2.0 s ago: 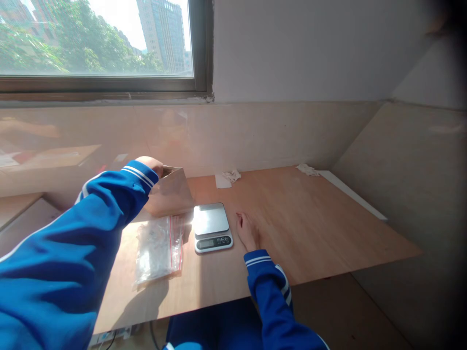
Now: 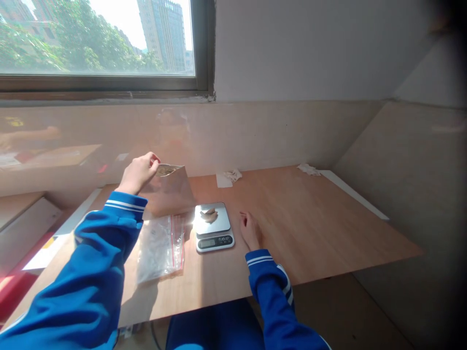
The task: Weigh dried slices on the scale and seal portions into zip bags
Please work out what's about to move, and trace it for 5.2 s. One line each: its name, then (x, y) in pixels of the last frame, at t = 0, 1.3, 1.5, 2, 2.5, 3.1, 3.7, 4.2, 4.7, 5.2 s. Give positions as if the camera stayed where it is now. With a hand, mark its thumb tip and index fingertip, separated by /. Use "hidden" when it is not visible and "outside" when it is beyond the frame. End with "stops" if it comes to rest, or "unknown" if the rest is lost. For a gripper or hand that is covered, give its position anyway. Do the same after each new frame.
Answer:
brown kraft paper pouch: (167, 191) (172, 197) (173, 199) (169, 195) (165, 191) (168, 185) stops
bunch of tan and dark dried slices: hidden hidden hidden hidden (160, 169) (206, 218) (211, 221) (213, 221) (212, 226) (212, 226)
right hand: (244, 218)/(240, 213) (246, 218)/(242, 214) (246, 218)/(241, 214) (246, 218)/(241, 214) (246, 217)/(241, 213) (246, 217)/(242, 214) (225, 226)/(220, 213) (231, 221)/(230, 217) (228, 220)/(226, 215) (238, 217)/(234, 214)

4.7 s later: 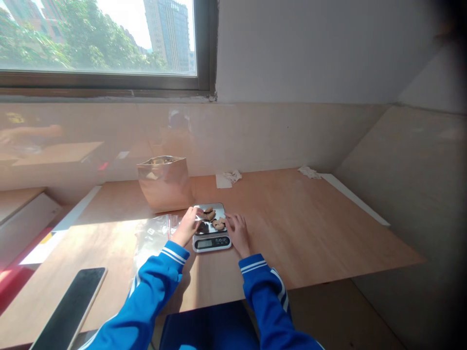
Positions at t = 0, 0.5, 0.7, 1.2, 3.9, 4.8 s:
bunch of tan and dark dried slices: (212, 227) (212, 227) (212, 227) (212, 227) (208, 224) (192, 234)
left hand: (201, 218)/(203, 216) (167, 197)/(171, 193) (153, 163)/(150, 157) (165, 167)/(164, 169) (179, 234)/(181, 232) (168, 238)/(165, 233)
right hand: (226, 221)/(224, 216) (237, 219)/(233, 215) (238, 218)/(235, 214) (208, 242)/(200, 232) (219, 223)/(219, 219) (209, 232)/(204, 229)

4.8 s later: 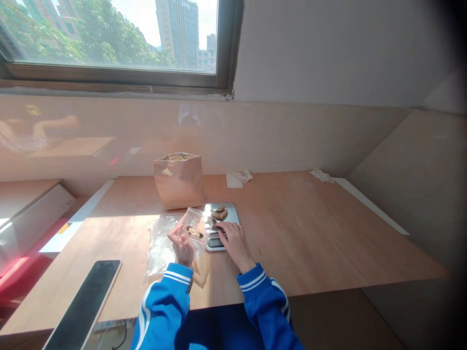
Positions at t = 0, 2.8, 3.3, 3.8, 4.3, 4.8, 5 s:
small bunch of brown dried slices: (220, 213) (187, 220) (228, 223) (234, 243) (222, 241) (226, 238) (212, 244)
bunch of tan and dark dried slices: (207, 230) (187, 227) (232, 232) (242, 255) (228, 253) (235, 251) (221, 258)
clear zip bag with red strip: (193, 229) (186, 219) (227, 222) (230, 245) (223, 245) (227, 244) (216, 248)
left hand: (182, 233)/(178, 229) (169, 231)/(170, 223) (176, 233)/(180, 232) (196, 235)/(208, 227) (198, 236)/(206, 233) (203, 240)/(203, 236) (186, 236)/(186, 232)
right hand: (222, 230)/(217, 226) (191, 230)/(200, 212) (249, 223)/(246, 219) (257, 229)/(249, 222) (255, 232)/(241, 232) (250, 230)/(239, 219) (249, 231)/(237, 226)

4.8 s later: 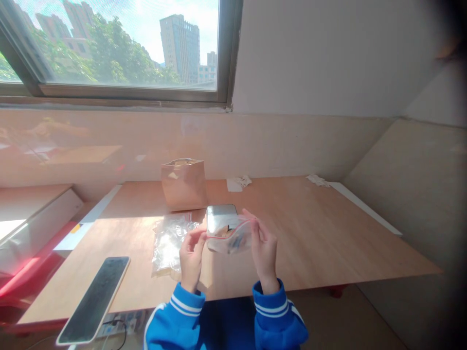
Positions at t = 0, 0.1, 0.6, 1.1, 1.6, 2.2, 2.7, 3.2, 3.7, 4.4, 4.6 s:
small bunch of brown dried slices: (227, 234) (214, 240) (223, 241) (221, 247) (221, 245) (224, 245) (223, 245) stops
bunch of tan and dark dried slices: (235, 242) (223, 248) (228, 247) (228, 254) (230, 249) (232, 249) (232, 250) (232, 250) (231, 252) stops
clear zip bag with red strip: (228, 237) (219, 241) (227, 240) (226, 246) (227, 244) (229, 245) stops
left hand: (207, 234)/(206, 232) (192, 231)/(191, 228) (212, 232)/(213, 231) unknown
right hand: (248, 223)/(239, 215) (248, 224)/(237, 222) (254, 227)/(242, 230) (247, 233)/(239, 232) (250, 234)/(242, 237) (252, 233)/(248, 233) (254, 233)/(247, 233) (253, 233)/(249, 235) (247, 235)/(245, 234) (243, 237)/(241, 234) (242, 237)/(240, 237)

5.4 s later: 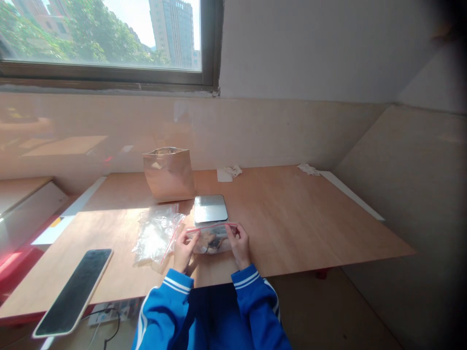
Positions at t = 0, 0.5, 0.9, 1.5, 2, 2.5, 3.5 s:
small bunch of brown dried slices: (208, 238) (207, 239) (208, 242) (208, 241) (207, 243) (210, 246) (210, 251)
bunch of tan and dark dried slices: (215, 243) (215, 244) (214, 247) (214, 247) (213, 248) (214, 250) (215, 255)
left hand: (200, 233)/(199, 230) (200, 233)/(199, 229) (202, 234)/(200, 231) (203, 235)/(201, 231) (204, 236)/(202, 233) (208, 239)/(208, 235) (211, 241)/(209, 241)
right hand: (228, 227)/(226, 227) (227, 228)/(225, 229) (221, 231)/(221, 229) (221, 231)/(220, 231) (218, 234)/(217, 234) (216, 237)/(216, 237) (214, 240)/(214, 240)

